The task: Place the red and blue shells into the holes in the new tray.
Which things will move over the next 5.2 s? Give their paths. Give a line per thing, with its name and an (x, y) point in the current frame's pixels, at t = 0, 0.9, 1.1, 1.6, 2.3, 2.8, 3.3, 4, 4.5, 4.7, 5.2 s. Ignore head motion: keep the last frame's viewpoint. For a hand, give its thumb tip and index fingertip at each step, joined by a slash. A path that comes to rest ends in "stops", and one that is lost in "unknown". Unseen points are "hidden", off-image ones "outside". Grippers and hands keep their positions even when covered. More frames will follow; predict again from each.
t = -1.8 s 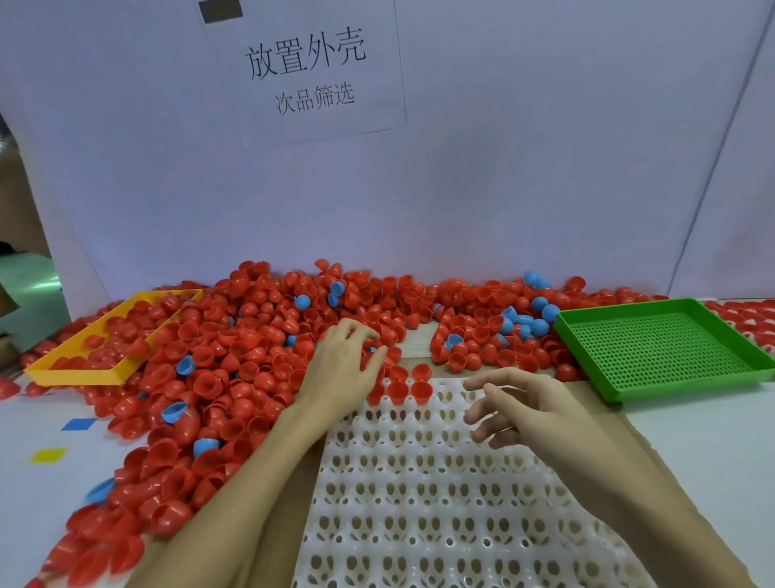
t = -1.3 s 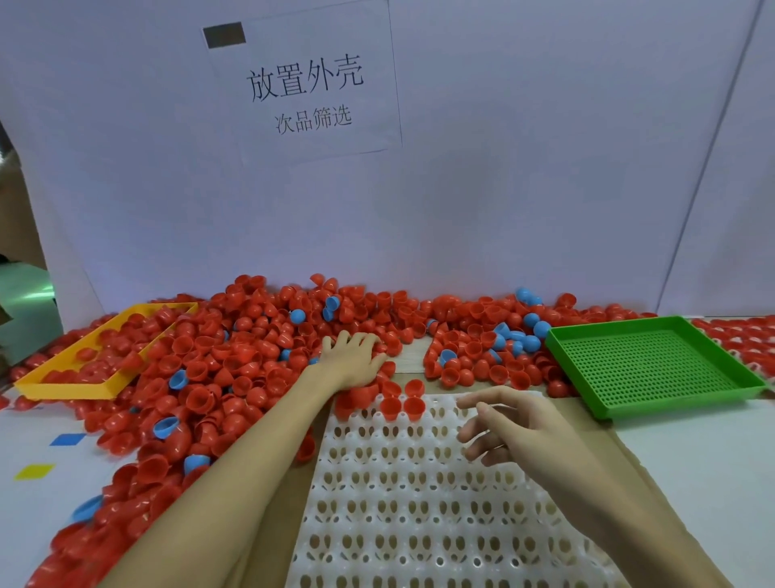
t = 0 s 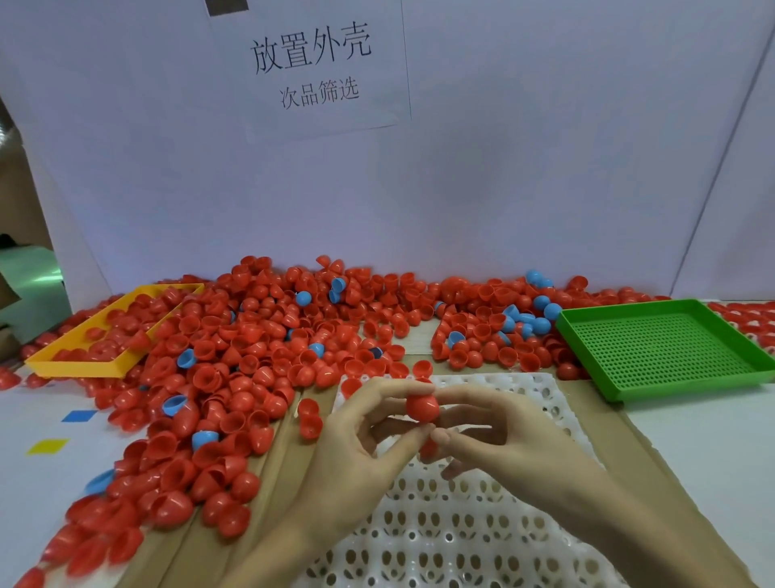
red hinged plastic shell: (424, 419) (396, 409) (418, 418) (401, 413) (455, 383) (449, 379) stops
red hinged plastic shell: hidden hidden hidden hidden hidden hidden (367, 308) (443, 412) (430, 410) (439, 410) (487, 389)
left hand: (427, 427)/(431, 391) (412, 428)/(403, 395) (419, 437)/(415, 424) (404, 420)/(417, 397) (445, 364)/(445, 362) (442, 323)/(437, 326) (371, 302)/(372, 300) (448, 446)/(427, 438) (442, 432)/(422, 398) (441, 433)/(434, 419) (470, 480)/(468, 444)
right hand: (429, 431)/(417, 399) (440, 421)/(411, 407) (450, 420)/(420, 416) (496, 390)/(470, 381) (495, 399)/(475, 404) (488, 401)/(469, 406) (489, 404)/(468, 407) (462, 408)/(455, 380) (446, 422)/(442, 392) (457, 406)/(453, 394) (490, 389)/(488, 386)

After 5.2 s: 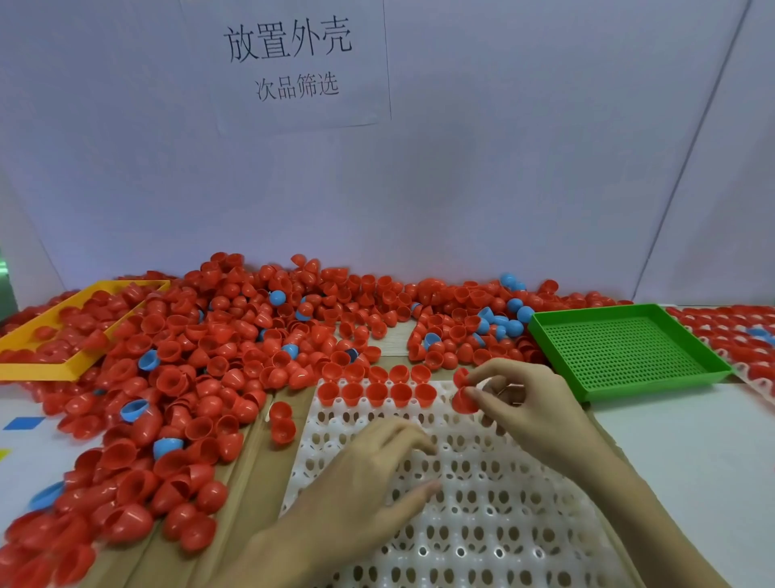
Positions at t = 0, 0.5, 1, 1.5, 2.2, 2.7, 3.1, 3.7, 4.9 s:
red hinged plastic shell: (464, 392) (446, 387) (450, 381) stops
red hinged plastic shell: hidden hidden hidden (316, 333) (413, 406) (415, 427) (486, 380) (471, 388) (470, 381)
left hand: (446, 483)/(444, 446) (441, 478)/(438, 471) (350, 338)/(352, 333) (333, 332)/(329, 327) (399, 431)/(401, 390) (419, 445)/(418, 407) (445, 483)/(443, 446) (443, 484)/(443, 455) (306, 328)/(316, 319)
right hand: (466, 390)/(464, 388) (459, 393)/(449, 387) (454, 399)/(445, 395) (457, 399)/(448, 386) (422, 421)/(411, 389) (419, 423)/(417, 407) (487, 383)/(481, 365) (478, 400)/(467, 393) (476, 390)/(464, 387)

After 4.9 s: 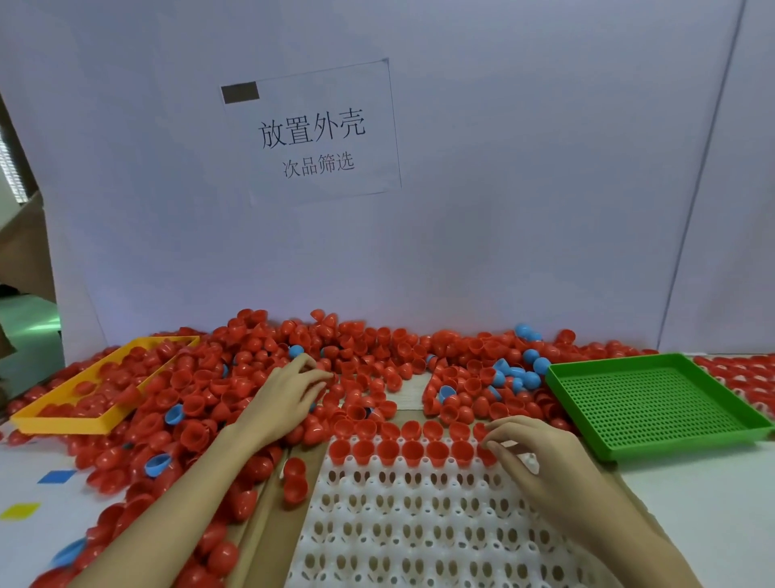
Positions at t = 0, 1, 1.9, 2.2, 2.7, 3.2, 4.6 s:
red hinged plastic shell: hidden hidden hidden hidden (442, 466) (416, 466) (508, 444)
left hand: (322, 381)/(332, 372) (406, 489)/(399, 460) (305, 388)/(286, 380) (299, 379)/(294, 375) (446, 498)/(441, 483) (416, 468)/(421, 439) (393, 434)/(403, 442)
right hand: (489, 447)/(477, 444) (434, 475)/(421, 452) (453, 474)/(431, 469) (476, 452)/(455, 451) (441, 483)/(432, 455) (437, 472)/(426, 447) (511, 444)/(501, 433)

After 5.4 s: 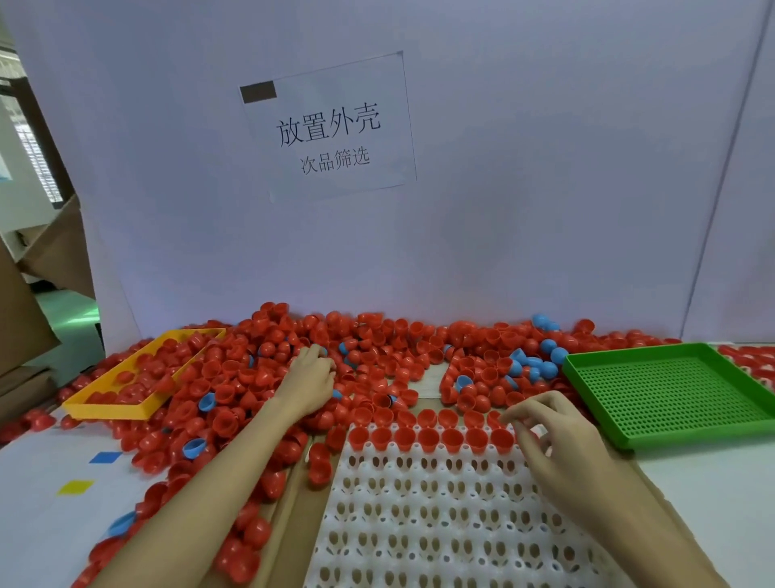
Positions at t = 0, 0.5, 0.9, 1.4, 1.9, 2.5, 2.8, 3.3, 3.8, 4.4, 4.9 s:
red hinged plastic shell: hidden (417, 415) (446, 456) (458, 450) (428, 450) (492, 434) (547, 430) (546, 432) stops
red hinged plastic shell: hidden hidden hidden hidden hidden hidden hidden hidden (325, 435) (437, 480) (423, 462)
left hand: (327, 369)/(330, 372) (417, 435)/(420, 415) (430, 483)/(429, 439) (405, 448)/(404, 422) (422, 463)/(422, 434) (428, 478)/(428, 435) (438, 502)/(448, 481) (390, 444)/(401, 433) (334, 433)/(334, 431) (439, 495)/(427, 447) (413, 464)/(414, 454)
right hand: (512, 423)/(498, 422) (455, 445)/(451, 408) (447, 465)/(435, 441) (459, 467)/(446, 438) (446, 463)/(443, 438) (487, 437)/(489, 434) (532, 428)/(543, 431) (533, 418)/(544, 431) (490, 429)/(490, 446) (440, 495)/(433, 457) (440, 489)/(429, 450)

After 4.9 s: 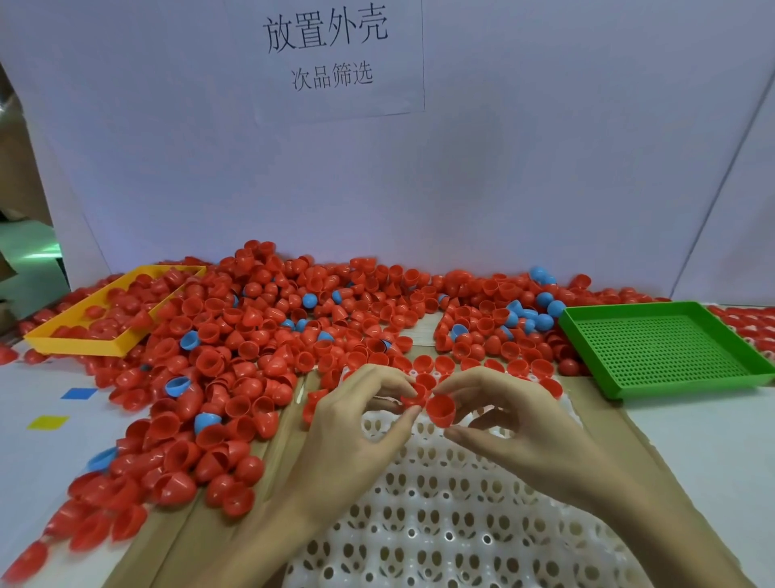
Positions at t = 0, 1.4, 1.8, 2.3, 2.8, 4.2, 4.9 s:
red hinged plastic shell: (430, 404) (345, 407) (344, 409) (344, 409) (344, 409) hidden hidden
red hinged plastic shell: hidden hidden hidden hidden hidden (433, 399) (414, 414)
left hand: (415, 406)/(418, 396) (350, 408)/(357, 399) (345, 385)/(344, 384) (289, 361)/(299, 350) (270, 363)/(288, 327) (396, 389)/(414, 382) (423, 421)/(426, 398)
right hand: (444, 430)/(434, 393) (462, 410)/(441, 405) (464, 407)/(443, 401) (458, 409)/(436, 402) (461, 407)/(439, 400) (441, 428)/(437, 385) (429, 435)/(412, 398)

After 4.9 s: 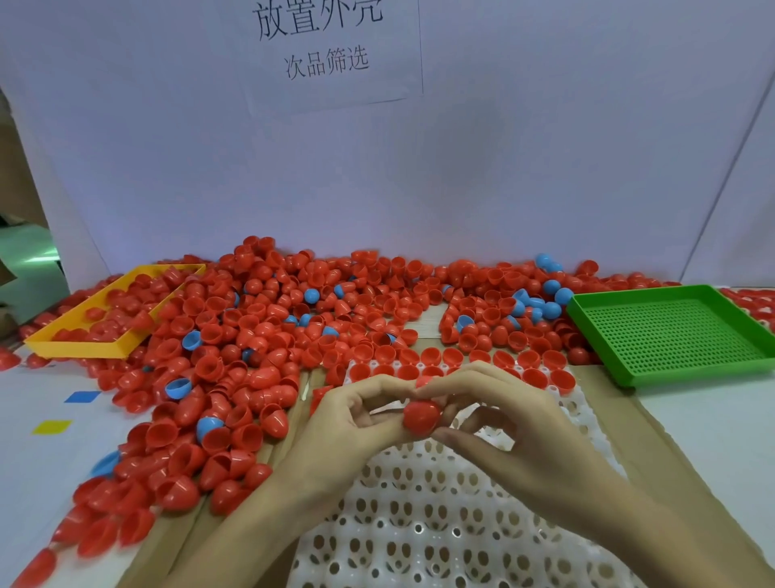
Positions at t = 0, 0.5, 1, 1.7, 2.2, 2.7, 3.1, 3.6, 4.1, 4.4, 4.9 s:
red hinged plastic shell: (423, 410) (440, 390) (439, 413) (369, 397) (373, 395) (376, 417) (376, 413) (376, 413) (376, 413) (376, 413) hidden
red hinged plastic shell: hidden hidden hidden hidden hidden hidden hidden hidden hidden (454, 294) (441, 352)
left hand: (432, 417)/(434, 393) (426, 405)/(421, 377) (437, 407)/(422, 372) (376, 399)/(380, 394) (383, 405)/(385, 402) (380, 394)/(392, 401) (439, 336)/(427, 359) unknown
right hand: (438, 431)/(420, 394) (467, 391)/(443, 388) (455, 400)/(456, 413) (447, 421)/(430, 394) (453, 417)/(436, 398) (461, 408)/(444, 397) (470, 398)/(450, 397) (483, 387)/(462, 389) (488, 386)/(468, 394) (489, 386)/(466, 396) (478, 379)/(479, 321)

